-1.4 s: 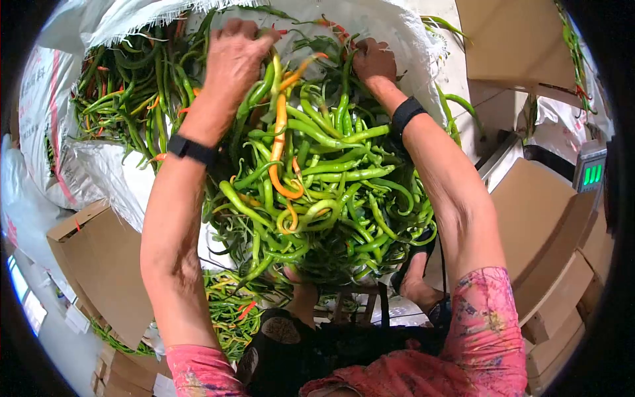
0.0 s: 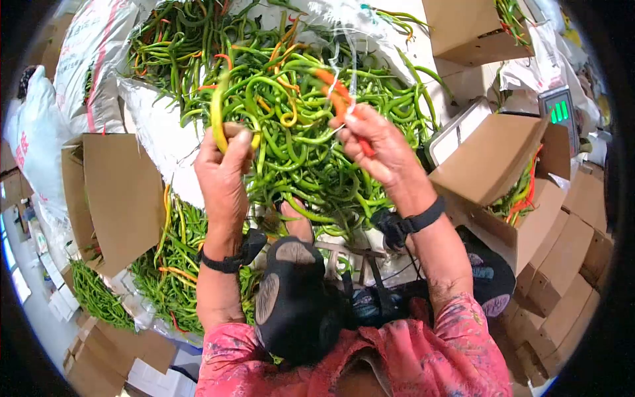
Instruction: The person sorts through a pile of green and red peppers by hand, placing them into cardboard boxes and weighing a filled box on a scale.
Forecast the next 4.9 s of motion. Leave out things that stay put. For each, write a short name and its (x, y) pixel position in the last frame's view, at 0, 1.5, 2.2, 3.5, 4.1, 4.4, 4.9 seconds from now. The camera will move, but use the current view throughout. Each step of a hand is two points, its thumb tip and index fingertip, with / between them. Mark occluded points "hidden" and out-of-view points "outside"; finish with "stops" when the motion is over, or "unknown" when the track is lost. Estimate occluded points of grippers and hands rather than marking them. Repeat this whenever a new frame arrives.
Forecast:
red peppers: (342, 104) (524, 201) stops
bunch of yellow and green peppers: (218, 114) (375, 177) (352, 190) (371, 179) (377, 184) (373, 188) (402, 191)
left hand: (245, 133)/(243, 133) (294, 134)/(290, 129) (296, 166)/(293, 159) (312, 162)/(307, 160) (323, 175)/(326, 175) (310, 145)/(305, 134) (342, 150)/(344, 135)
right hand: (349, 114)/(341, 110) (375, 175)/(362, 181) (357, 176)/(345, 173) (358, 173)/(351, 171) (374, 171)/(365, 171) (365, 173)/(360, 171) (392, 184)/(386, 184)

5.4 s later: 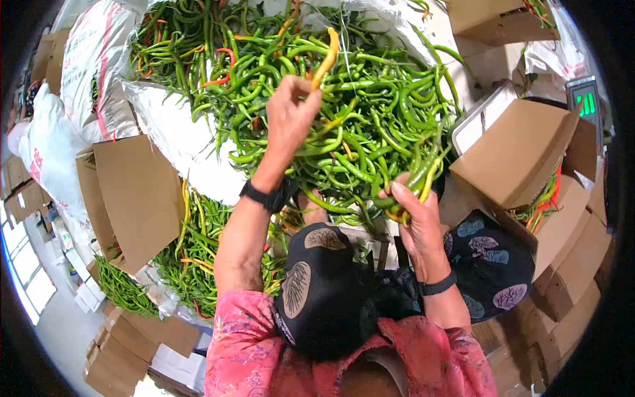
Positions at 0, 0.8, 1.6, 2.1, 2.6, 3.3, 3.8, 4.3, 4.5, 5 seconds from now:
bunch of yellow and green peppers: (417, 184) (422, 167) (423, 158) (433, 168) (428, 171) (446, 166) (443, 167) (457, 172) (454, 176) (467, 188)
long orange pepper: (325, 62) (411, 159) (411, 146) (429, 156) (427, 146) (457, 145) hidden hidden hidden (465, 193)
olive pepper with orange tip: hidden hidden (298, 40) (209, 44) (378, 201) (406, 206) (425, 206) (447, 206) (448, 211) (327, 154)
left hand: (316, 94)/(308, 92) (315, 112)/(316, 109) (291, 59)/(294, 48) (186, 45)/(192, 29) (390, 209)/(400, 192) (374, 195)/(403, 187) (395, 204)/(410, 191) (465, 228)/(473, 215) (469, 228)/(478, 214) (289, 103)/(298, 75)
right hand: (398, 186)/(395, 182) (399, 175)/(393, 163) (404, 170)/(399, 167) (414, 183)/(409, 167) (417, 176)/(398, 156) (422, 185)/(419, 167) (418, 184)/(425, 173) (432, 198)/(456, 177) (415, 221)/(437, 184) (459, 186)/(460, 176)

